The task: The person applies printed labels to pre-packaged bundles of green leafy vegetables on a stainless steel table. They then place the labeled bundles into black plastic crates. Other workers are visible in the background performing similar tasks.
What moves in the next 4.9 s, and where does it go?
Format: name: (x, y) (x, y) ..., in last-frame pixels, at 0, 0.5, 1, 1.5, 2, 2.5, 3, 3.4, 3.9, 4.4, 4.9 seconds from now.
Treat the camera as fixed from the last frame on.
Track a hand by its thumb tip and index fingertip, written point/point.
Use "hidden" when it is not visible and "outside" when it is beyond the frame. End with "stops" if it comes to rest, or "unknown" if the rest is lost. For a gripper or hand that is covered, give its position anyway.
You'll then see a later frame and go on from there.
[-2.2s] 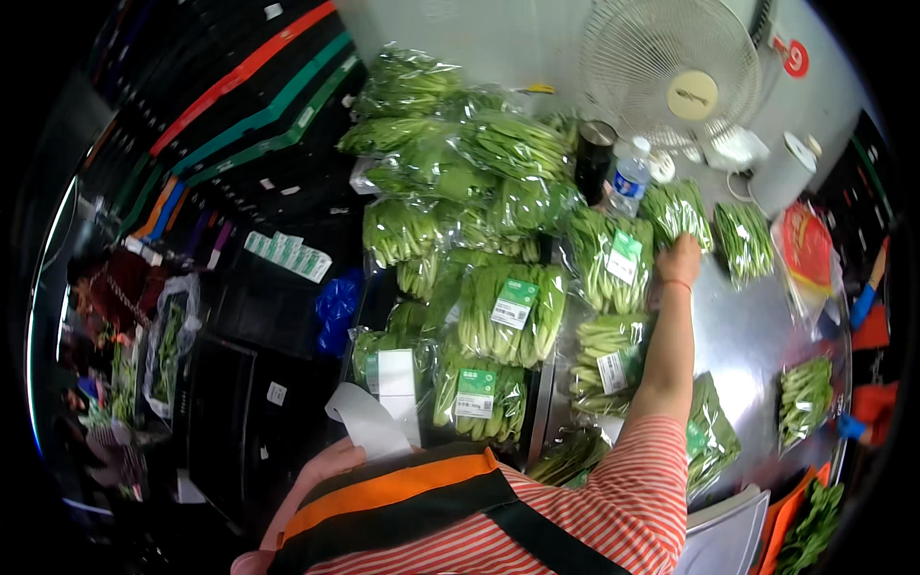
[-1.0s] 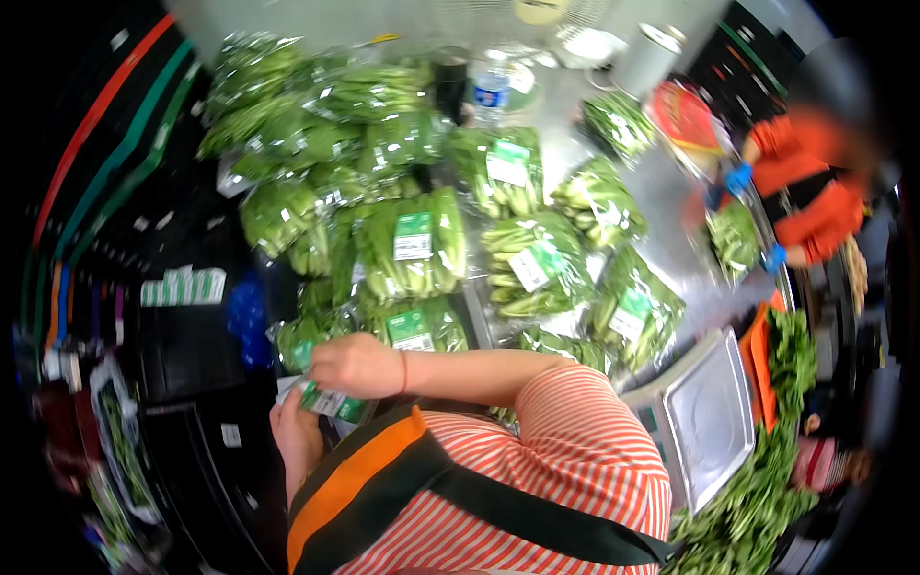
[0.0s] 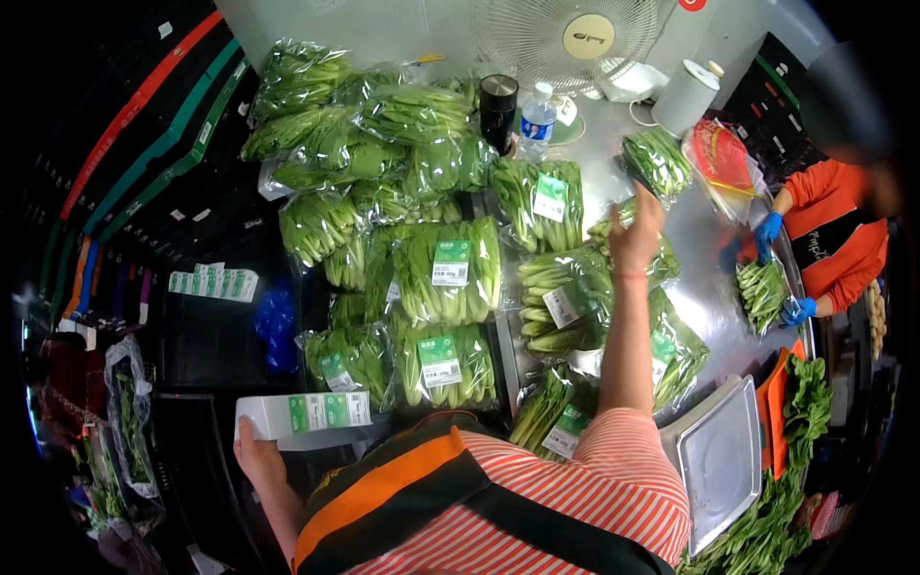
strip of labels on white backing: (305, 414) (342, 442) (326, 434) (329, 435) (314, 444) (345, 447) (326, 429) (357, 443) (321, 468) hidden hidden
bag of leafy greens: (414, 112) (388, 118) (350, 322) (350, 322) (350, 322) (350, 322) (350, 322) (350, 322) (350, 322) (350, 322) (382, 296)
bag of leafy greens: (349, 155) (349, 155) (349, 155) (349, 155) (349, 155) (368, 147) (352, 270) (352, 270) (371, 260) (279, 412) (248, 464)
left hand: (246, 417)/(256, 408) (345, 468)/(357, 464) (307, 438)/(319, 428) (309, 433)/(325, 422) (300, 454)/(315, 450) (332, 460)/(344, 465) (301, 421)/(312, 415) (296, 430)/(311, 415) (251, 496)/(267, 481) (272, 451)/(283, 425) (242, 494)/(244, 476)
right hand: (611, 205)/(626, 185) (431, 138)/(430, 143) (339, 403)/(336, 393) (354, 424)/(347, 420) (355, 271)/(358, 240) (392, 120)/(395, 130) (330, 415)/(317, 401) (317, 382)/(313, 378) (368, 224)/(398, 205) (323, 378)/(317, 350) (350, 296)/(356, 281)

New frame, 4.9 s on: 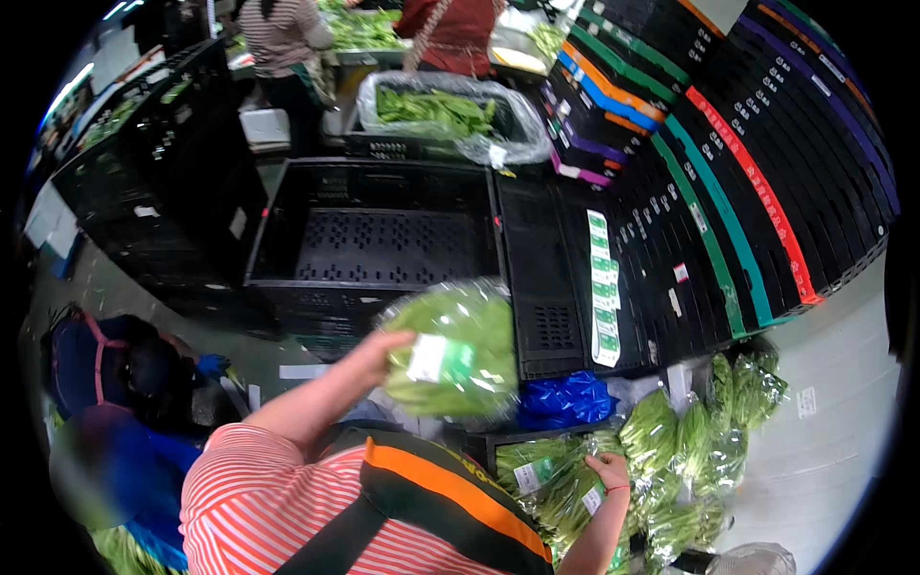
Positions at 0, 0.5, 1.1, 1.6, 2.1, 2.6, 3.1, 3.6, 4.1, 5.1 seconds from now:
bag of leafy greens: (578, 482) (584, 404) (435, 271) (432, 273) (455, 269) stops
bag of leafy greens: (448, 352) (435, 227) stops
bag of leafy greens: (544, 559) (544, 559) (544, 559) (544, 559) (544, 559) (542, 542) (547, 529) (441, 296) (385, 222) (385, 222)
bag of leafy greens: hidden hidden hidden hidden (606, 546) (604, 548) (607, 538) (586, 550) (565, 397) (402, 262)
bag of leafy greens: hidden hidden hidden hidden (598, 496) (598, 496) (598, 496) (598, 496) (593, 503) (583, 516)
left hand: (409, 333)/(424, 329) (422, 219)/(417, 220) (407, 245)/(402, 246) (405, 232)/(407, 235) (494, 458)/(499, 462) (522, 552)/(540, 533) (543, 523)/(551, 494) (409, 273)/(424, 256) (419, 255)/(418, 249) (441, 289)/(446, 284)
right hand: (587, 462)/(594, 460) (629, 419)/(633, 409) (502, 299)/(497, 294) (566, 452)/(571, 448) (573, 550)/(567, 562) (561, 545)/(565, 543) (622, 528)/(623, 527) (609, 528)/(622, 524) (609, 416)/(628, 402) (564, 491)/(572, 494)

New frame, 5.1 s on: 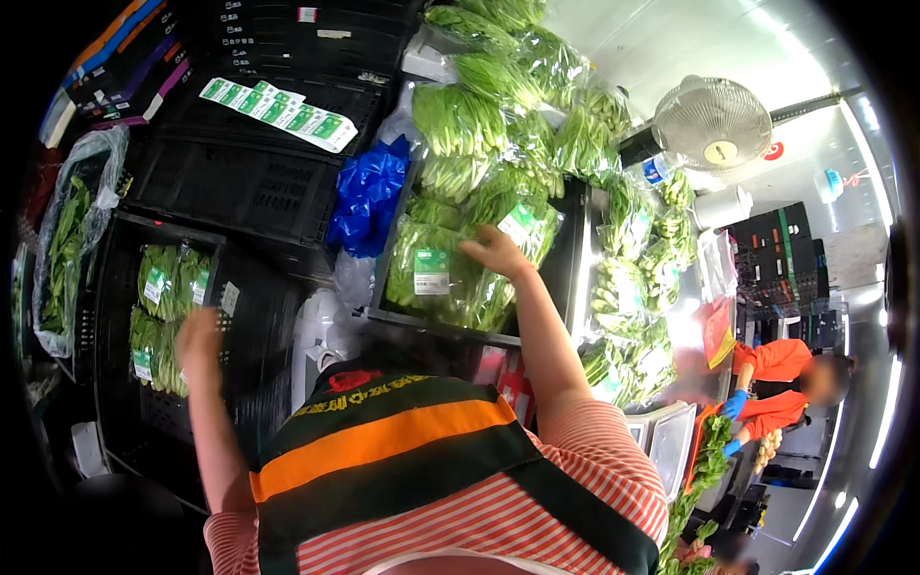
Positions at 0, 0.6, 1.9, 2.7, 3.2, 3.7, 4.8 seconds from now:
bag of leafy greens: (428, 264) (362, 274) (147, 414) stops
bag of leafy greens: (510, 230) (504, 231) (182, 434) stops
bag of leafy greens: hidden hidden (439, 271) (485, 270) (425, 285) (154, 297) hidden
left hand: (200, 328)/(198, 316) (307, 305)/(327, 289) (132, 445)/(125, 434) (474, 375)/(414, 221) (387, 313)/(379, 287) (134, 338)/(141, 333) (345, 420)/(333, 279)
right hand: (469, 242)/(478, 232) (480, 240)/(466, 222) (444, 206)/(445, 198) (498, 273)/(503, 265) (635, 285)/(640, 280) (651, 281)/(653, 274) (575, 326)/(582, 315)

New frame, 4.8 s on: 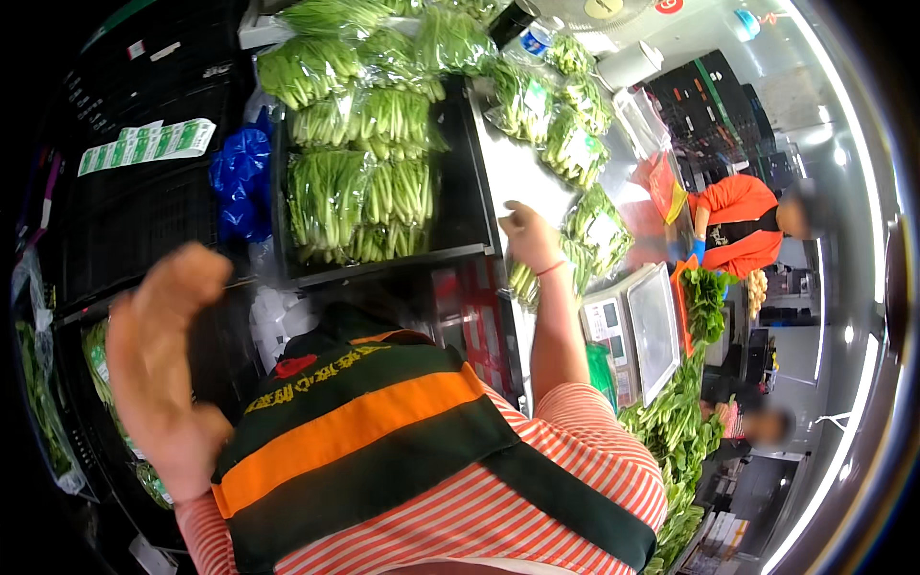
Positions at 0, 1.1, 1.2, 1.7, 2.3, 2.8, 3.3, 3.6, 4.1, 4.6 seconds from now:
small bag of greens: (574, 148) (574, 148) (574, 148) (574, 148) hidden hidden (566, 149) (559, 156) (416, 157) (182, 412)
bag of leafy greens: (546, 273) (560, 237) (530, 216) (258, 277) (159, 469) hidden hidden hidden hidden hidden
bag of leafy greens: (598, 230) (598, 230) (598, 230) (598, 230) (193, 221) (155, 430) hidden hidden hidden hidden
left hand: (199, 418)/(132, 288) (499, 280)/(485, 225) (494, 262)/(480, 216) (218, 313)/(231, 294) (169, 394)/(164, 356) (163, 472)/(167, 472) (148, 338)/(125, 333) (336, 210)/(325, 182) (375, 163)/(370, 149) (179, 472)/(177, 447)
right hand: (495, 223)/(500, 210) (566, 192)/(560, 199) (555, 176)/(547, 180) (556, 195)/(558, 189) (283, 197)/(275, 156) (280, 307)/(268, 289) (593, 162)/(607, 182) (579, 166)/(571, 163) (507, 177)/(496, 148) (498, 82)/(501, 82)

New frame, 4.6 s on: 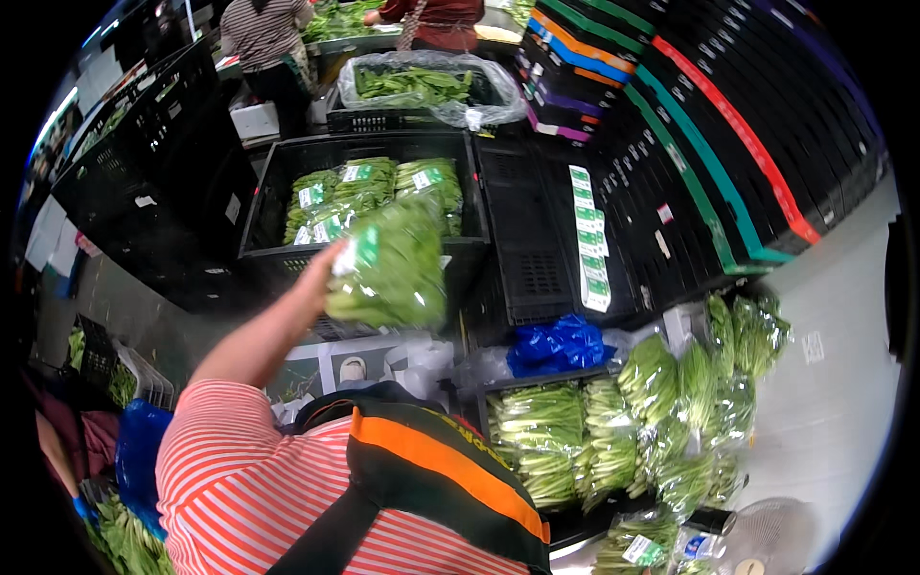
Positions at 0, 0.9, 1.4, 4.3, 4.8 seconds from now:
small bag of greens: (388, 263) (298, 233) hidden hidden hidden
bag of leafy greens: (637, 546) (394, 216) (394, 216) hidden hidden
black plastic crate: (371, 208) (361, 205) (364, 223) (133, 76) (140, 83)
left hand: (347, 239)/(363, 245) (257, 264)/(252, 263) (251, 266)/(254, 270) unknown
right hand: (652, 535)/(652, 538) (413, 218)/(417, 213) (494, 217)/(497, 213) (205, 131)/(204, 144) (297, 198)/(307, 196)

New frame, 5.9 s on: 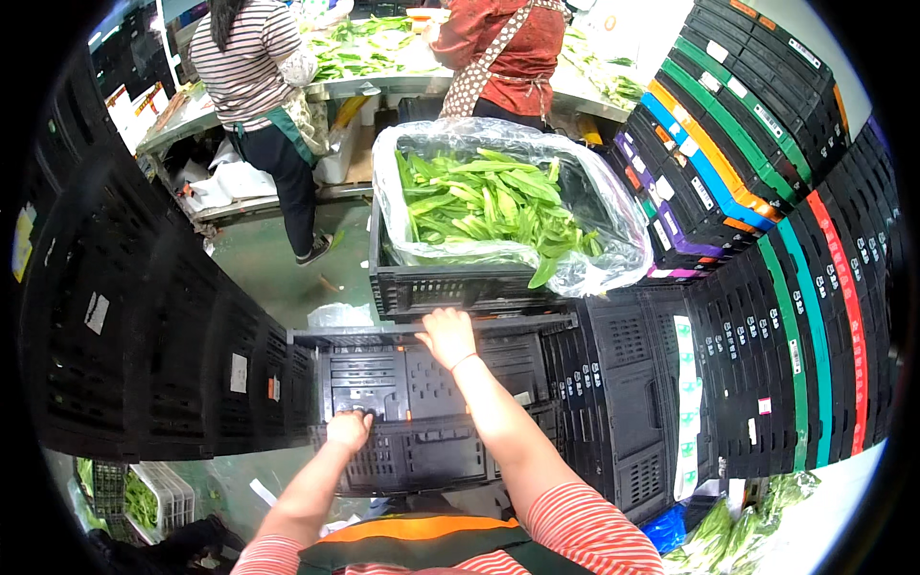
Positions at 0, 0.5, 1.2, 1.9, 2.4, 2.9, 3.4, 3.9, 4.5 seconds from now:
long strip of green labels: (689, 402) (689, 402) (689, 402) (689, 402) (689, 402) (679, 398) (686, 386) (762, 418) (611, 510)
black folding crate: (431, 402) (427, 401) (422, 410) (454, 406) (462, 415) (450, 397) (465, 414) (468, 419) (514, 500)
left hand: (371, 418)/(359, 422) (411, 480)/(417, 463) (327, 440)/(318, 444) (355, 447)/(359, 425) (317, 442)/(324, 426) (327, 434)/(325, 416) (394, 474)/(398, 458) (394, 474)/(398, 459) (561, 525)/(572, 513)
right hand: (420, 334)/(430, 324) (417, 327)/(424, 312) (468, 454)/(467, 451) (471, 449)/(469, 425) (546, 421)/(552, 406) (668, 476)/(684, 468) (692, 453)/(693, 456) (807, 435)/(799, 435) (583, 546)/(584, 544)

